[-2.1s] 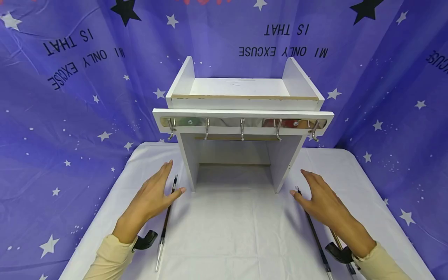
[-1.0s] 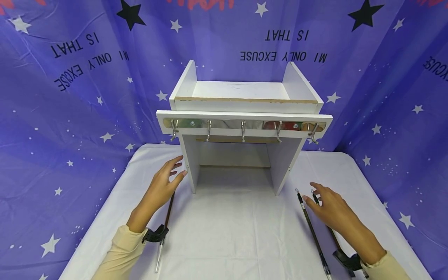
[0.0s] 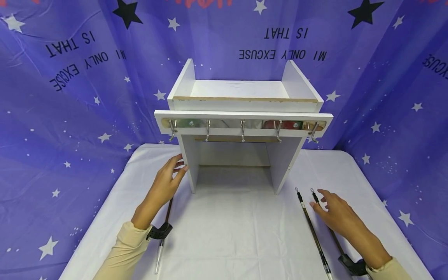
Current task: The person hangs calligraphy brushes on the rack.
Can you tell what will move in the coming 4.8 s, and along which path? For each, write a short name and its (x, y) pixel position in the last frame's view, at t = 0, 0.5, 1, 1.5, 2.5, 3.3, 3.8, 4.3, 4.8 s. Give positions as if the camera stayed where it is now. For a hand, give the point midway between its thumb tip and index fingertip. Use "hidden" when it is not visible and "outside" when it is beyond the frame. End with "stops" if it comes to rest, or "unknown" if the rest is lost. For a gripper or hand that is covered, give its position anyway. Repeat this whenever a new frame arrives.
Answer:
brown calligraphy brush with black ends: (333, 233) (333, 233) (333, 233) (333, 233) (333, 233) (331, 231) (332, 232) (334, 228) (344, 211)
right hand: (315, 198) (320, 204) (324, 213) (325, 217) (326, 221) (328, 224) (329, 223) (332, 220) (341, 200)

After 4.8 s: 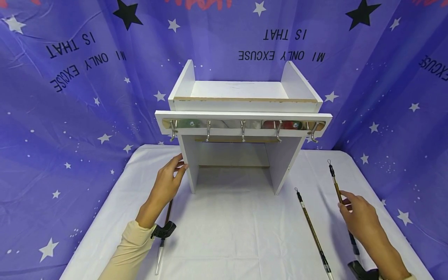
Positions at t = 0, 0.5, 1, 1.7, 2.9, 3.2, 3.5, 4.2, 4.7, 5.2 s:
brown calligraphy brush with black ends: (344, 210) (348, 195) (349, 184) (329, 182) (290, 194) (287, 194) (286, 195) (283, 193) (280, 189) (276, 184)
right hand: (341, 199) (349, 182) (351, 174) (330, 176) (289, 186) (286, 187) (285, 187) (282, 185) (279, 184) (275, 182)

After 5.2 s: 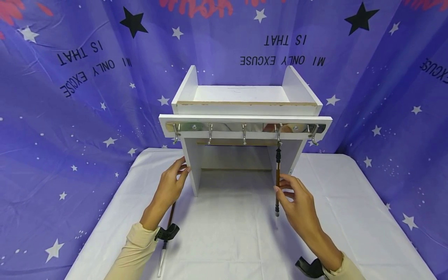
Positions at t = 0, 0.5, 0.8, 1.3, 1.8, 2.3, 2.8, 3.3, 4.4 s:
brown calligraphy brush with black ends: (277, 186) (275, 181) (273, 177) (272, 174) (272, 175) stops
right hand: (277, 184) (274, 181) (271, 179) (268, 176) (269, 177) (278, 180) (298, 189) (307, 195) (310, 218)

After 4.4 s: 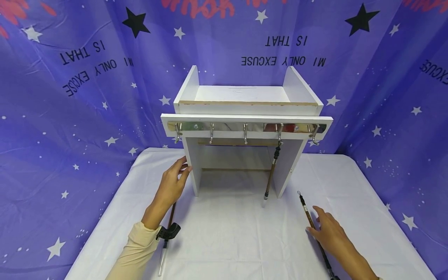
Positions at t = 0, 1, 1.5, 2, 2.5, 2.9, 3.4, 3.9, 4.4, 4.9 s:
brown calligraphy brush with white label: (315, 234) (315, 234) (315, 234) (315, 234) (316, 235) (316, 235) (316, 234) (316, 234) (323, 229) (331, 215)
right hand: (310, 218) (312, 223) (313, 224) (313, 226) (313, 225) (313, 226) (312, 227) (313, 227) (319, 217) (330, 204)

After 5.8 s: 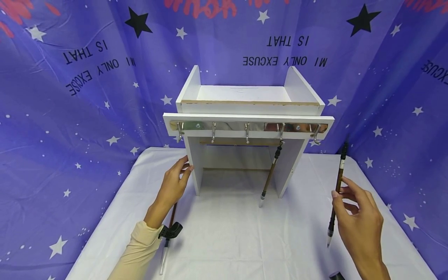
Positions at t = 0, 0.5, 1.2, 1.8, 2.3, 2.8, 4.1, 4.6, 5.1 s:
brown calligraphy brush with white label: (337, 194) (319, 191) (284, 191) (266, 192) (260, 192) (258, 192) (250, 183) (246, 177) (244, 175)
right hand: (339, 186) (320, 187) (283, 189) (264, 189) (257, 189) (255, 188) (248, 182) (244, 177) (242, 174)

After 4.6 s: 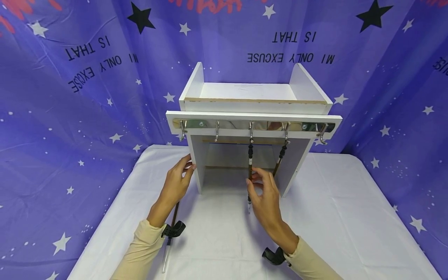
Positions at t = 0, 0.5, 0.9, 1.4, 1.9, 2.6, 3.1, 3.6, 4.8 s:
right hand: (248, 176) (246, 173) (245, 173) (245, 173) (253, 180) (309, 166) (302, 165) (296, 166) (296, 165)

